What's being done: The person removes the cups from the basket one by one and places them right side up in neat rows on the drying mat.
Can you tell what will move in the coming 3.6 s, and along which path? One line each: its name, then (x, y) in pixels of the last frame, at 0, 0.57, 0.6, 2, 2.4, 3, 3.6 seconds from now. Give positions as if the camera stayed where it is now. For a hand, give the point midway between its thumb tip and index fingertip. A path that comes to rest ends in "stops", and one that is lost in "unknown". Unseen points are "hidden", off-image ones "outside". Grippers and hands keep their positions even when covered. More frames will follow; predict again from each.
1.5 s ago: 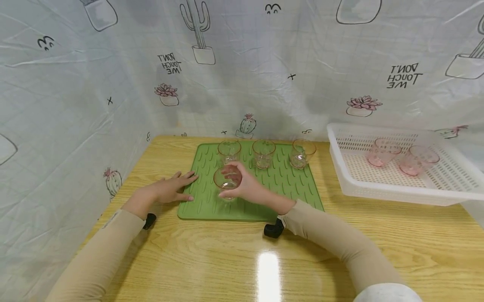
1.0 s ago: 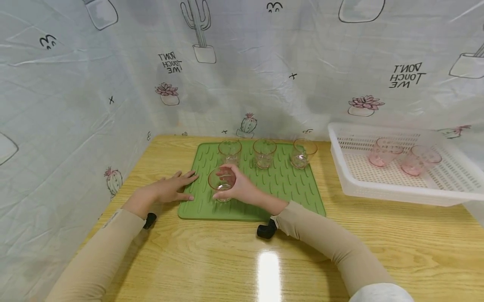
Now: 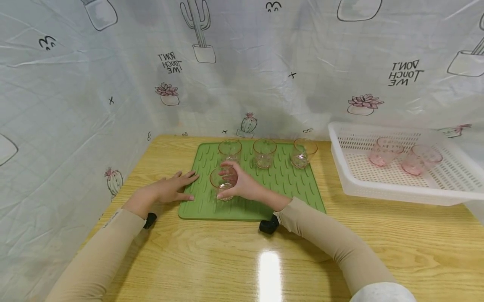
right hand: (217, 180) (218, 178) (218, 178) (268, 165) (305, 150) (348, 114) (374, 103)

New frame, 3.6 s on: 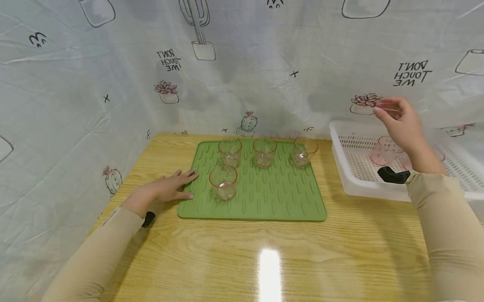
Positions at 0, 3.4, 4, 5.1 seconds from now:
clear pink glass cup: (385, 151) (389, 150) (383, 144) (371, 139)
right hand: (377, 102) (392, 145) (385, 139) (373, 134)

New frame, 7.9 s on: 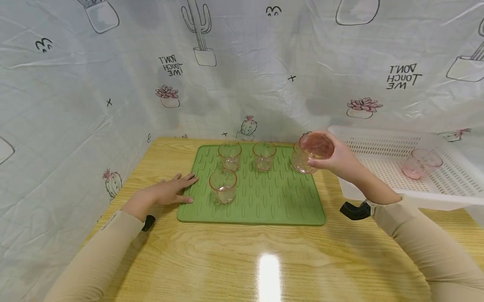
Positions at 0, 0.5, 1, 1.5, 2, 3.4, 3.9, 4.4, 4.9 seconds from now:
clear pink glass cup: (312, 154) (298, 160) (282, 170) (272, 178) (267, 182) stops
right hand: (304, 150) (290, 156) (274, 168) (263, 174) (259, 180) (259, 181) (261, 178) (272, 165) (287, 152)

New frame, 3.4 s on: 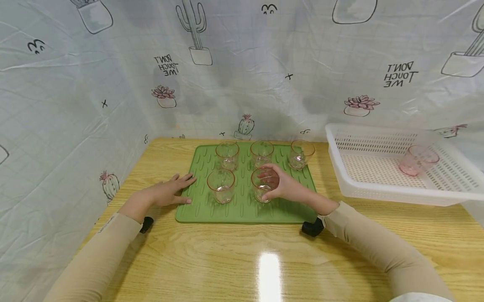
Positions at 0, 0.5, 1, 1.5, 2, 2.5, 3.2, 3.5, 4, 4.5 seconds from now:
right hand: (258, 182) (260, 178) (270, 165) (285, 152) (309, 136) (340, 118) (377, 105) (389, 108) (405, 119) (415, 131)

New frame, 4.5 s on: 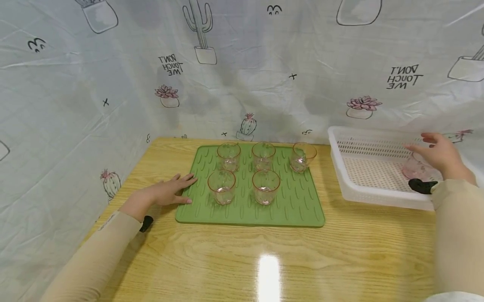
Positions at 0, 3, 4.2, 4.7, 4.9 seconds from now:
clear pink glass cup: (420, 165) (404, 150) (389, 139) (383, 142) (381, 143)
right hand: (420, 138) (406, 143) (384, 133) (379, 136) (377, 136)

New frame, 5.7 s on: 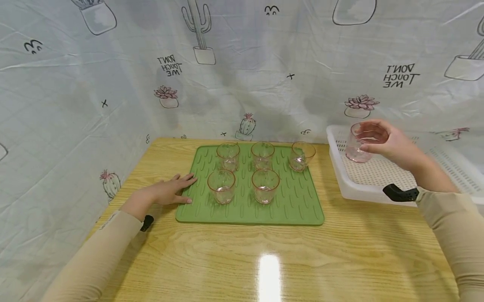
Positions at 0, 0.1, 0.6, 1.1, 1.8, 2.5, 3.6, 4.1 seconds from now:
clear pink glass cup: (365, 143) (362, 143) (348, 148) (334, 154) (314, 177) (308, 189) stops
right hand: (359, 137) (357, 137) (341, 145) (328, 150) (308, 174) (302, 186) (303, 184) (304, 178)

